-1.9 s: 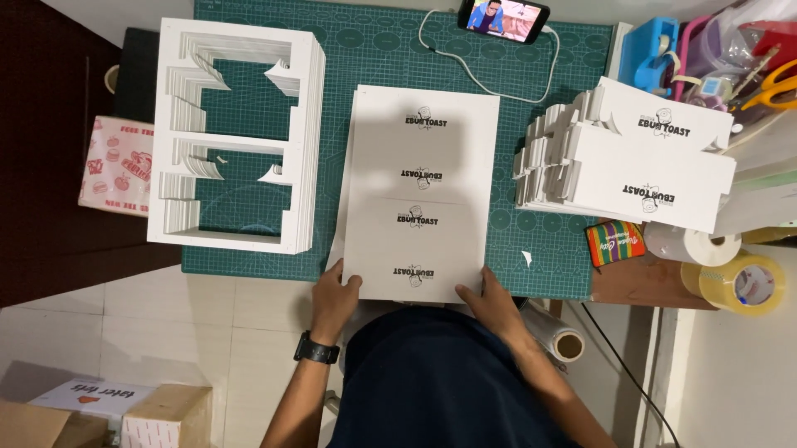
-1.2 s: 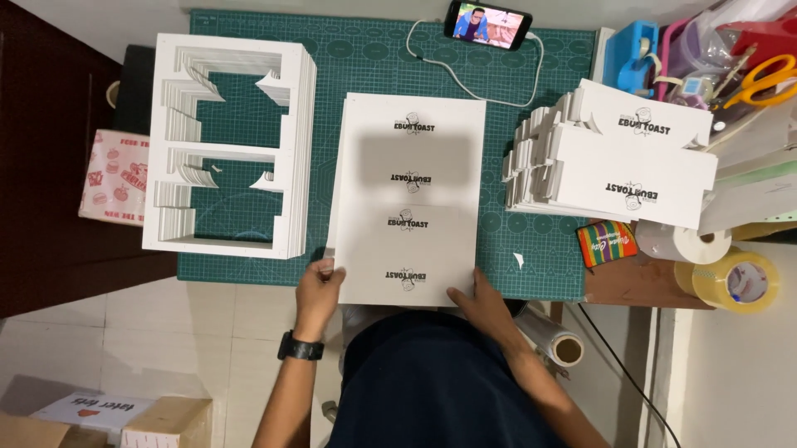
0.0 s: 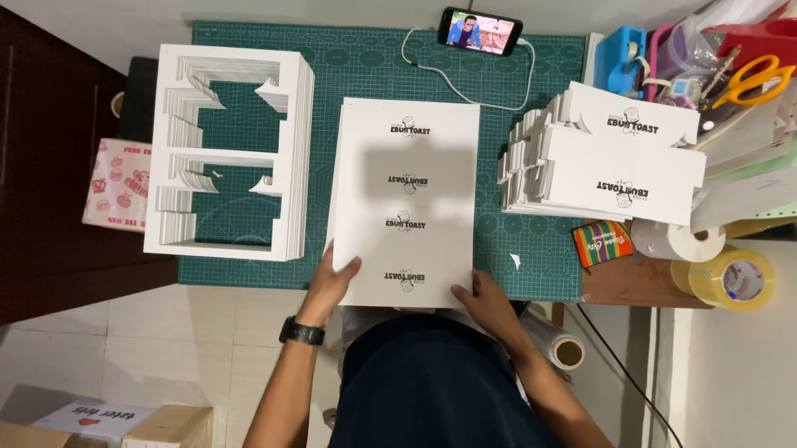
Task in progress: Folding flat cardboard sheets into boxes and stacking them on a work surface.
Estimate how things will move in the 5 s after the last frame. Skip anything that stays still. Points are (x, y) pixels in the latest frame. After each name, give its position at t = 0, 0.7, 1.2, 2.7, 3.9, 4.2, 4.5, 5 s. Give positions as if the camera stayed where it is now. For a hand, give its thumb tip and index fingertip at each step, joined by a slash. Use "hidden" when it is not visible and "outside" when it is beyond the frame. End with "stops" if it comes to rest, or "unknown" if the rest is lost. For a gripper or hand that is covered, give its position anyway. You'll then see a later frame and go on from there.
bundle of printed white cardboard sheets: (406, 203) (406, 249) (411, 286) (446, 263) (396, 209) (398, 208) (407, 208) (401, 206)
left hand: (356, 258)/(340, 245) (304, 342)/(318, 315) (291, 355)/(275, 324) (315, 304)/(338, 295) (357, 222)/(350, 230) (359, 226)/(346, 236) (366, 234)/(353, 249) (363, 238)/(344, 251)
right hand: (447, 284)/(472, 272) (512, 253)/(543, 211) (510, 244)/(518, 229) (546, 258)/(547, 243) (364, 234)/(375, 250) (362, 237)/(376, 249) (366, 236)/(377, 243) (366, 235)/(372, 242)

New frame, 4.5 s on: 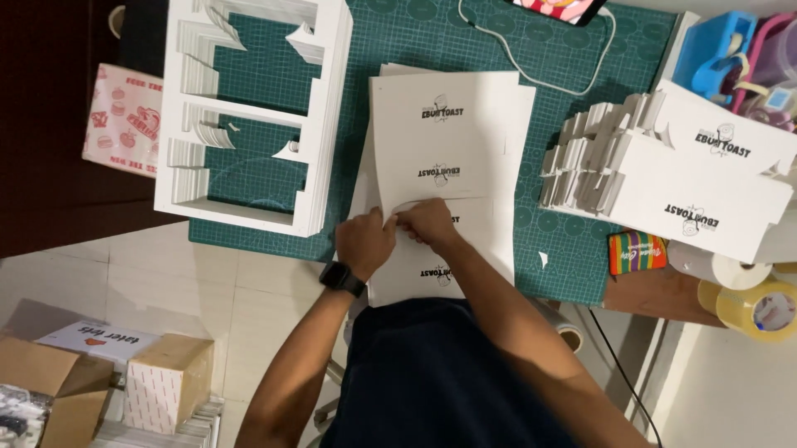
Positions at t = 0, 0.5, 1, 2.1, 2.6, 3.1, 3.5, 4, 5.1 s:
left hand: (394, 217)/(378, 230) (390, 221)/(368, 231) (391, 253)/(369, 254) (385, 268)/(369, 272) (395, 268)/(377, 272) (386, 230)/(377, 238) (399, 227)/(384, 233) (388, 233)/(386, 247) (387, 226)/(382, 240)
right hand: (392, 216)/(403, 225) (392, 215)/(398, 223) (389, 265)/(410, 270) (396, 275)/(413, 275) (397, 270)/(411, 271) (386, 223)/(401, 238) (386, 221)/(397, 232) (386, 218)/(396, 230) (390, 214)/(404, 228)

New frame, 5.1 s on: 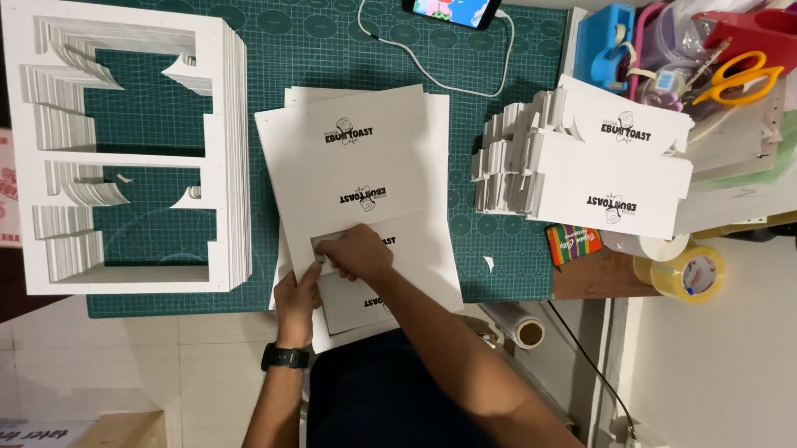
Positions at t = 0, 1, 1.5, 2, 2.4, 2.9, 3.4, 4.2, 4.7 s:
left hand: (318, 264)/(314, 281) (316, 260)/(314, 268) (316, 262)/(314, 270) (315, 263)/(312, 271) (316, 261)/(313, 268) (316, 260)/(312, 263) (318, 263)/(316, 258) (318, 270)/(314, 266) (313, 271)/(309, 275)
right hand: (315, 253)/(333, 266) (314, 252)/(333, 267) (314, 251)/(333, 267) (312, 251)/(332, 267) (312, 253)/(333, 268) (322, 253)/(333, 267) (442, 36)/outside (444, 33)/outside (473, 19)/outside

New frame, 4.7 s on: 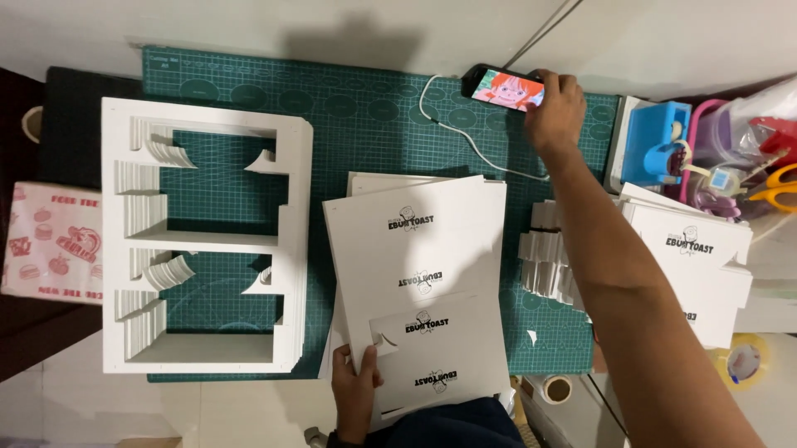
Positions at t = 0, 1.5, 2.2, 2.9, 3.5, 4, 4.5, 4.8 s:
black smartphone: (508, 90) (479, 299) stops
left hand: (370, 346)/(363, 346) (474, 322)/(443, 280) (472, 320)/(446, 279) (490, 331)/(445, 281) (470, 318)/(442, 279) (495, 333)/(444, 280) (466, 318)/(450, 280) (453, 313)/(446, 278)
right hand: (532, 106)/(540, 71) (506, 357)/(488, 297) (507, 355)/(489, 296) (505, 359)/(488, 299) (503, 359)/(487, 297) (504, 358)/(488, 300) (516, 328)/(494, 314) (511, 339)/(494, 311)

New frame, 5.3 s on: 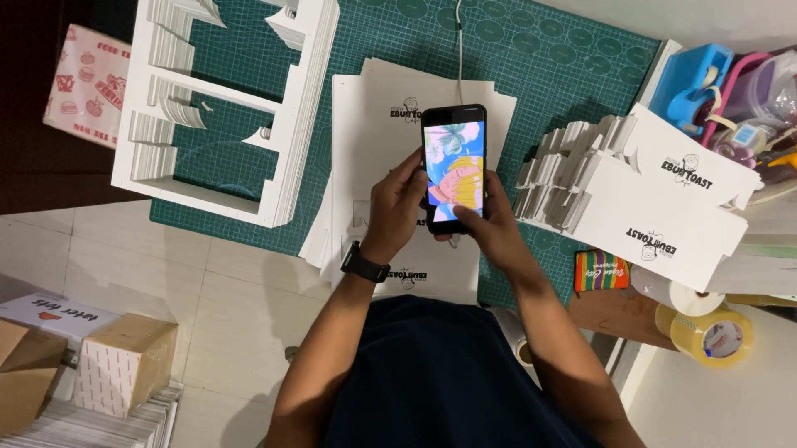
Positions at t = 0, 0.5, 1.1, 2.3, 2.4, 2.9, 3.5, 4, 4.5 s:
black smartphone: (455, 168) (454, 169) (454, 172) (455, 182) (455, 183) (468, 193) stops
left hand: (423, 172)/(425, 144) (445, 186)/(424, 142) (430, 182)/(426, 146) (431, 166)/(430, 151) (430, 157)/(429, 152) (431, 169)/(444, 161) (425, 174)/(433, 162) (416, 174)/(421, 168) (293, 268)/(299, 267)
right hand: (452, 216)/(457, 172) (449, 230)/(457, 173) (461, 203)/(459, 174) (454, 218)/(460, 187) (454, 219)/(460, 191) (461, 199)/(455, 187) (463, 205)/(451, 180) (461, 205)/(453, 181) (471, 202)/(461, 185)

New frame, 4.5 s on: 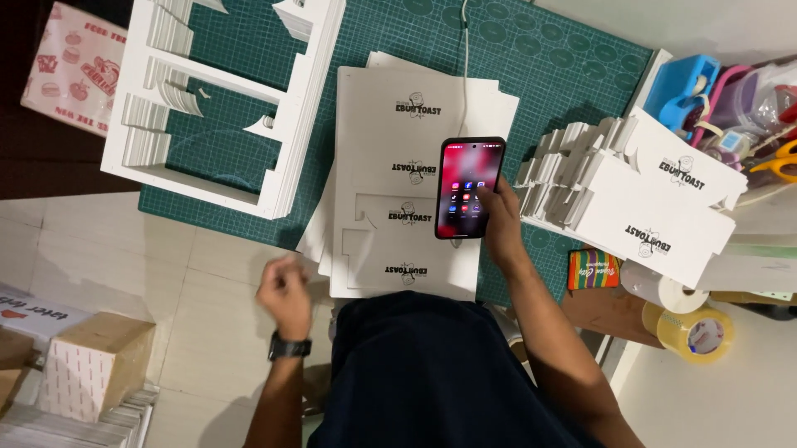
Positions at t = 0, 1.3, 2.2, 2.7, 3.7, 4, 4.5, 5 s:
black smartphone: (470, 188) (462, 154) (467, 155) (469, 153) (467, 163) (464, 167) (466, 166) (472, 172)
left hand: (292, 263)/(299, 261) (338, 319)/(341, 328) (289, 296)/(297, 299) (299, 241)/(305, 240) (299, 248)/(305, 247) (305, 248)/(309, 246) stops
right hand: (477, 197)/(467, 181) (486, 170)/(471, 147) (476, 199)/(474, 153) (479, 202)/(478, 151) (474, 182)/(472, 158) (472, 184)/(470, 159) (476, 184)/(473, 160) (486, 169)/(472, 162)

